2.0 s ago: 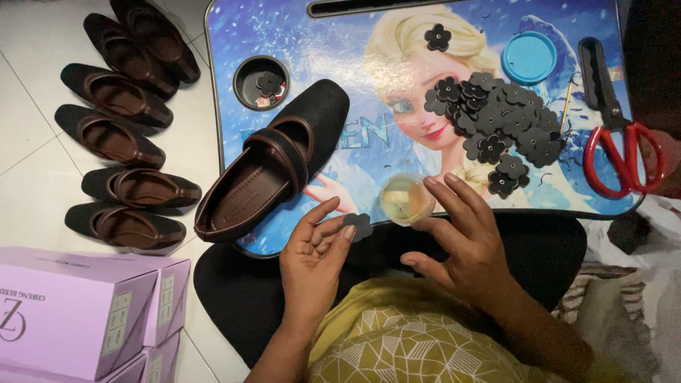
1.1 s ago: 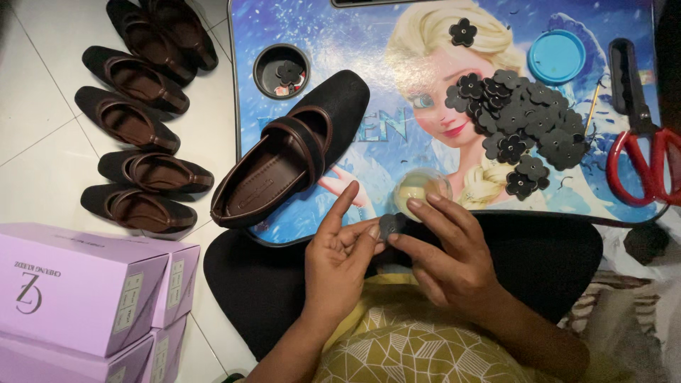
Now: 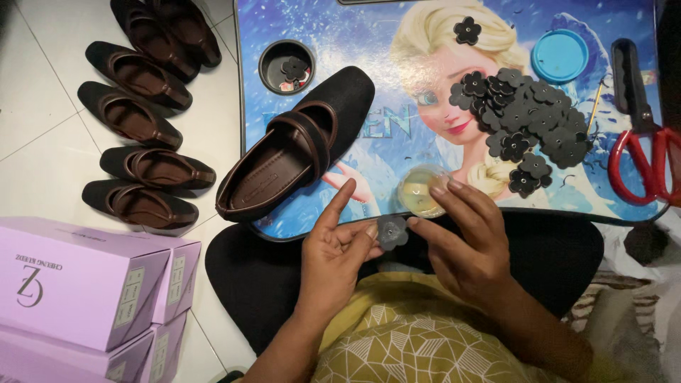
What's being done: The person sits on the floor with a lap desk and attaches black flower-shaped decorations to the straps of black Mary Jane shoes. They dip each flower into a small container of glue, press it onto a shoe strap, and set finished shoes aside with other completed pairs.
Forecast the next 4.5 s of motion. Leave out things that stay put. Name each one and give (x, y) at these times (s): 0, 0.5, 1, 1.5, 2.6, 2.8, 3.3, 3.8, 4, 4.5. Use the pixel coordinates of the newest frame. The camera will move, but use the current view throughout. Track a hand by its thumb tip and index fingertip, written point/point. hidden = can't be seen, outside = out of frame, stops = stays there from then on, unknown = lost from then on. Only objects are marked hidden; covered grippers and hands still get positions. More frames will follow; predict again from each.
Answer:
black Mary Jane shoe with brown trim: (296, 147) (296, 147) (299, 137) (300, 146) (290, 140) (291, 130) (297, 137) (307, 146) (289, 131) (316, 87)
black flower decoration: (392, 231) (390, 221) (339, 190) (316, 186) (310, 171) (317, 154) (316, 162) (316, 170) (306, 140) hidden
left hand: (371, 230)/(352, 184) (354, 208)/(338, 175) (316, 169)/(300, 184) (262, 172)/(306, 178) (314, 171)/(298, 188) (323, 153)/(308, 163) (334, 148)/(315, 163) (334, 132)/(314, 125) (291, 78)/(274, 109) (235, 101)/(275, 95)
right hand: (437, 236)/(416, 219) (409, 222)/(415, 188) (361, 188)/(350, 126) (340, 184)/(321, 122) (365, 191)/(380, 98) (406, 194)/(435, 110) (505, 200)/(563, 139) (526, 197)/(584, 144) (516, 201)/(550, 142) (539, 181)/(573, 140)

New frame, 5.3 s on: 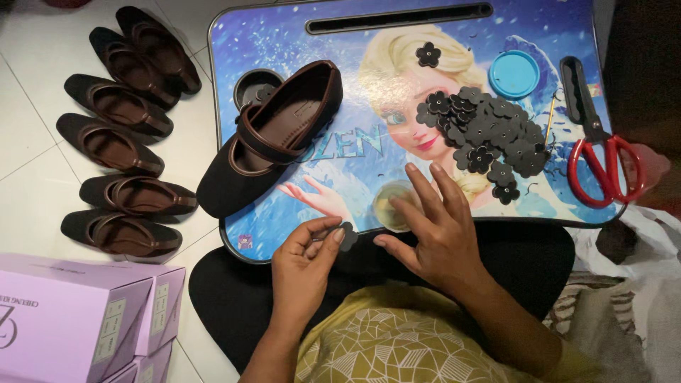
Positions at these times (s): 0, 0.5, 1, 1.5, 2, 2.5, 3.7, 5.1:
black Mary Jane shoe with brown trim: (270, 138) (270, 138) (270, 138) (270, 138) (270, 138) (270, 138) (282, 179) (283, 165)
black flower decoration: (345, 235) (354, 230) (376, 244) (373, 246) (366, 240) (368, 249) (295, 193) (302, 189)
left hand: (340, 234)/(339, 220) (346, 235)/(344, 209) (365, 254)/(366, 215) (361, 255)/(349, 207) (354, 251)/(338, 203) (353, 248)/(346, 201) (302, 217)/(287, 191) (305, 194)/(288, 198)
right hand: (380, 242)/(394, 203) (399, 261)/(414, 236) (401, 260)/(384, 240) (405, 259)/(385, 239) (397, 267)/(375, 248) (391, 244)/(390, 222) (317, 186)/(283, 133) (428, 183)/(436, 108)

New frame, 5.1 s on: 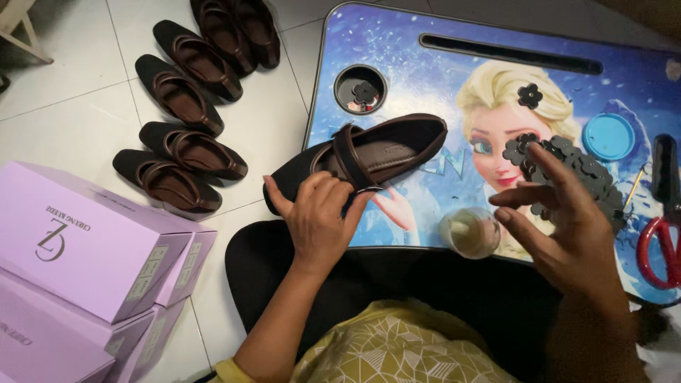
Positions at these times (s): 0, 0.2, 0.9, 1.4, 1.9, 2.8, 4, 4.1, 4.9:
black Mary Jane shoe with brown trim: (356, 162) (352, 161) (330, 163) (354, 167) stops
black flower decoration: (369, 189) (363, 193) (337, 191) (364, 195) stops
black flower decoration: hidden hidden (572, 232) (486, 264) (417, 244) (429, 256) (419, 258) (421, 261) (406, 270)
left hand: (369, 194)/(352, 193) (369, 197)/(351, 189) (343, 192)/(321, 196) (411, 275)/(390, 222) (397, 249)/(400, 239) (409, 257)/(408, 221) (400, 256)/(388, 212) (399, 256)/(389, 212) (393, 263)/(393, 232)
right hand: (501, 218)/(533, 149) (553, 232)/(595, 183) (543, 242)/(617, 213) (481, 277)/(536, 238) (427, 267)/(452, 233) (445, 292)/(441, 269) (447, 290)/(435, 265) (455, 285)/(442, 259) (423, 267)/(429, 246)

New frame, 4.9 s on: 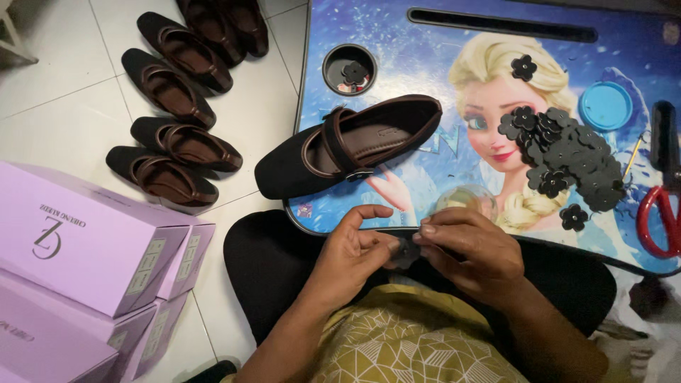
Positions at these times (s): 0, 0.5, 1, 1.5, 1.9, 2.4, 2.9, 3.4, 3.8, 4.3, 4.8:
black flower decoration: (404, 250) (355, 164) (353, 155) (350, 159) (350, 156) (349, 155) (338, 157) (344, 159) stops
black flower decoration: (574, 217) (574, 217) (574, 217) (574, 217) (574, 217) (574, 217) (574, 217) (581, 217) (423, 255) (398, 247) (401, 237)
left hand: (392, 246)/(391, 215) (335, 154)/(320, 130) (350, 148)/(321, 104) (354, 156)/(324, 107) (358, 157)/(328, 108) (357, 158)/(330, 111) (320, 163)/(293, 124) (318, 189)/(279, 139) (401, 261)/(405, 243) (388, 248)/(388, 231) (387, 241)/(389, 220)
right hand: (422, 248)/(427, 225) (384, 162)/(375, 94) (373, 148)/(346, 83) (368, 147)/(334, 89) (368, 150)/(336, 87) (489, 178)/(518, 109) (580, 219)/(647, 178) (557, 224)/(624, 186) (415, 288)/(431, 260) (429, 241)/(450, 208) (441, 270)/(465, 244)

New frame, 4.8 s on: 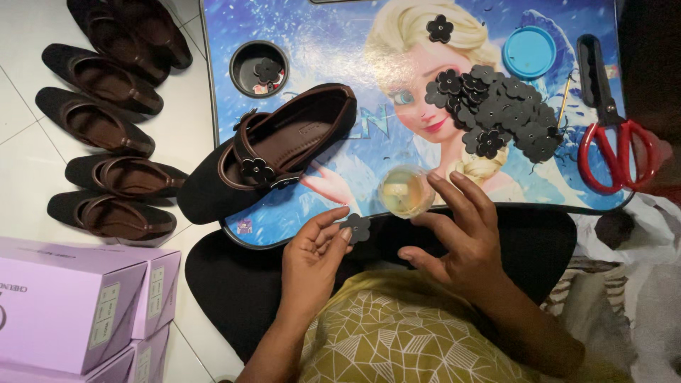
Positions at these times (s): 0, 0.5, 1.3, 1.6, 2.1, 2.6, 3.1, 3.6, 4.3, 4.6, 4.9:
black Mary Jane shoe with brown trim: (268, 152) (268, 152) (268, 152) (268, 152) (268, 152) (281, 142) (291, 166) (295, 166) stops
black flower decoration: (256, 170) (256, 170) (256, 170) (256, 170) (256, 170) (276, 163) (282, 153) (289, 157) (295, 159) stops
black flower decoration: (355, 228) (377, 235) (375, 239) (374, 239) (371, 238) (341, 186) (329, 187) stops
left hand: (346, 233)/(345, 211) (365, 241)/(358, 198) (357, 240)/(337, 194) (355, 240)/(335, 194) (325, 231)/(323, 201) (265, 133)/(239, 109) (297, 183)/(283, 148) (321, 193)/(288, 154) (324, 193)/(289, 158) stops
right hand: (399, 252)/(418, 221) (403, 251)/(386, 233) (409, 256)/(391, 236) (411, 275)/(388, 260) (395, 235)/(383, 213) (366, 187)/(352, 136) (350, 186)/(328, 137) (349, 186)/(331, 130) (351, 183)/(364, 86) (341, 188)/(358, 99) (333, 186)/(348, 102)

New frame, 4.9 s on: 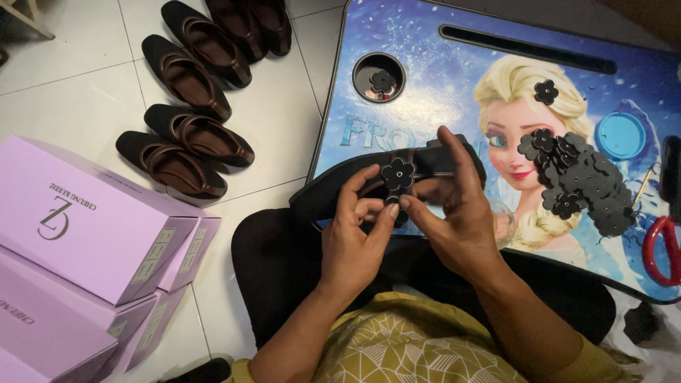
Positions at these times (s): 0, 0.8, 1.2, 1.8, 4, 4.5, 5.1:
black Mary Jane shoe with brown trim: (387, 177) (383, 177) (385, 177) (384, 177) outside outside hidden
left hand: (396, 210)/(373, 169) (399, 204)/(376, 165) (392, 197)/(375, 159) (398, 196)/(374, 161) outside outside (227, 151)/(195, 144)
right hand: (405, 204)/(446, 134) (422, 209)/(469, 131) (411, 205)/(447, 133) (420, 198)/(447, 140) unknown

